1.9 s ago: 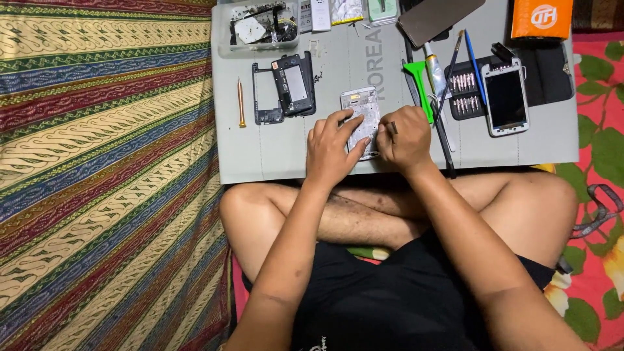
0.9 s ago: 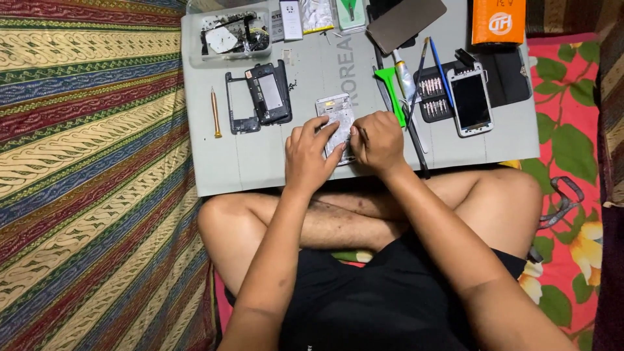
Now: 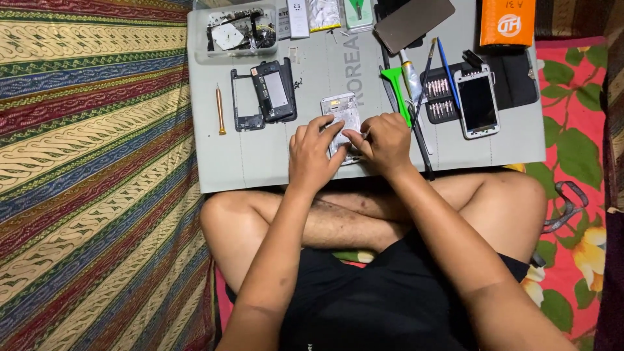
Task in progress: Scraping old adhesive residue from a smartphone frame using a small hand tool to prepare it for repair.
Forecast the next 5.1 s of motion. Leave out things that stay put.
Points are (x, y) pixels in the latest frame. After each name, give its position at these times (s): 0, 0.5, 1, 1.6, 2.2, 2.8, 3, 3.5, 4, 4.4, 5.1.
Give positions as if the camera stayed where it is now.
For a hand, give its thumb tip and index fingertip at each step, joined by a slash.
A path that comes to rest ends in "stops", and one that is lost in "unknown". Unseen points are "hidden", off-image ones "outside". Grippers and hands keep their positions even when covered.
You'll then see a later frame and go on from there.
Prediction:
flat metal scraper blade: (366, 136) (369, 137) (367, 137) (367, 137) (369, 137) (370, 138) (376, 140) (371, 137) (371, 137) (377, 141) (377, 143)
right hand: (346, 132)/(364, 131) (346, 132)/(365, 131) (346, 133)/(364, 131) (346, 132)/(365, 131) (352, 133)/(356, 126) (360, 124)/(360, 124) (362, 124)/(361, 124) (360, 124)/(361, 124) (361, 125)/(364, 129) stops

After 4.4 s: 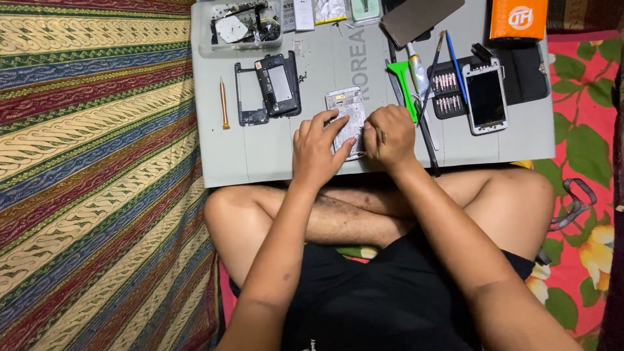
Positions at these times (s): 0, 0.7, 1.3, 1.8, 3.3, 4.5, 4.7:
flat metal scraper blade: (380, 136) (380, 137) (383, 132) (388, 130) hidden hidden (349, 126)
left hand: (355, 141)/(347, 120) (355, 141)/(348, 121) (355, 140)/(348, 119) (362, 126)/(366, 108) (426, 252)/(422, 250) (342, 139)/(354, 123) (351, 130)/(353, 113)
right hand: (365, 121)/(369, 126) (366, 124)/(370, 130) (367, 121)/(372, 129) (370, 113)/(368, 109) (372, 105)/(374, 99) (371, 119)/(366, 98) (354, 123)/(353, 110)

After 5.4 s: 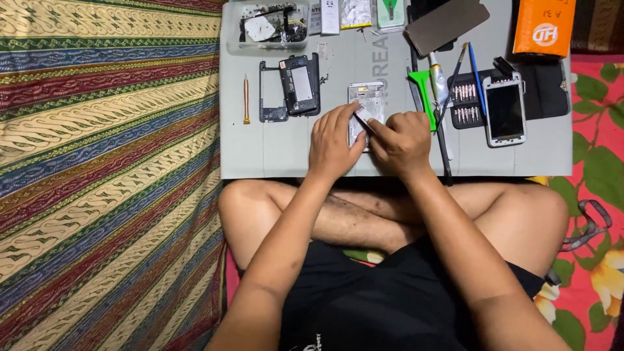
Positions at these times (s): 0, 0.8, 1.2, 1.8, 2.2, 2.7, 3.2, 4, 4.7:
flat metal scraper blade: (366, 125) (358, 121) (364, 119) (362, 121) (361, 122) (361, 122) (362, 130) (360, 114) (360, 112)
left hand: (363, 134)/(357, 104) (360, 142)/(359, 103) (357, 139)/(359, 105) (352, 135)/(358, 105) (352, 135)/(359, 105) (352, 135)/(359, 106) (350, 135)/(359, 107) (352, 126)/(349, 101) (351, 127)/(347, 100)
right hand: (375, 124)/(370, 123) (366, 130)/(359, 122) (364, 133)/(364, 130) (364, 132)/(364, 131) (364, 134)/(363, 132) (364, 134)/(362, 131) (364, 136)/(367, 135) (357, 126)/(359, 124) (358, 123)/(359, 121)

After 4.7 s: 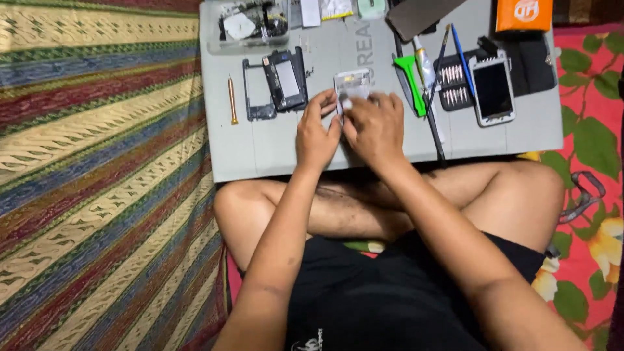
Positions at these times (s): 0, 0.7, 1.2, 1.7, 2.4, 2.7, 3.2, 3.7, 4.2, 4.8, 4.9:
flat metal scraper blade: (346, 102) (347, 106) (347, 85) (364, 120) (357, 92) (398, 88) (370, 132) (406, 127) (366, 129) (352, 89) (355, 103)
left hand: (338, 119)/(331, 91) (339, 119)/(338, 93) (339, 118)/(340, 95) (338, 118)/(341, 97) (337, 119)/(340, 98) (336, 121)/(340, 98) (340, 119)/(340, 98) (348, 123)/(342, 98) (345, 121)/(350, 105) (342, 122)/(339, 94) (343, 121)/(340, 94)
right hand: (345, 115)/(345, 112) (345, 117)/(346, 114) (349, 97)/(349, 93) (362, 127)/(364, 127) (355, 103)/(356, 102) (393, 92)/(403, 77) (375, 140)/(376, 131) (408, 118)/(408, 103) (371, 146)/(369, 130) (361, 105)/(359, 90) (361, 113)/(361, 100)

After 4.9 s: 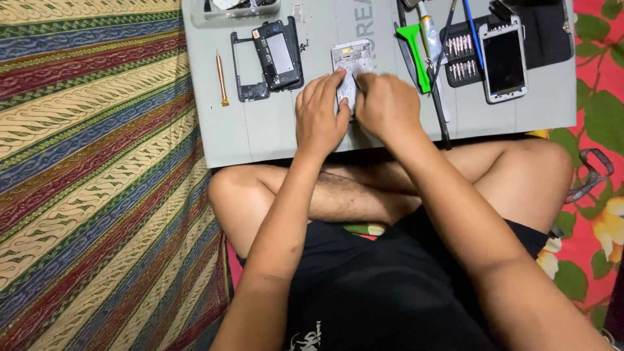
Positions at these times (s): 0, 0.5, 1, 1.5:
flat metal scraper blade: (357, 80) (357, 62) (361, 63) (362, 66)
right hand: (363, 92)/(364, 77) (363, 78)/(364, 64) (366, 79)/(367, 62) (368, 80)/(369, 64)

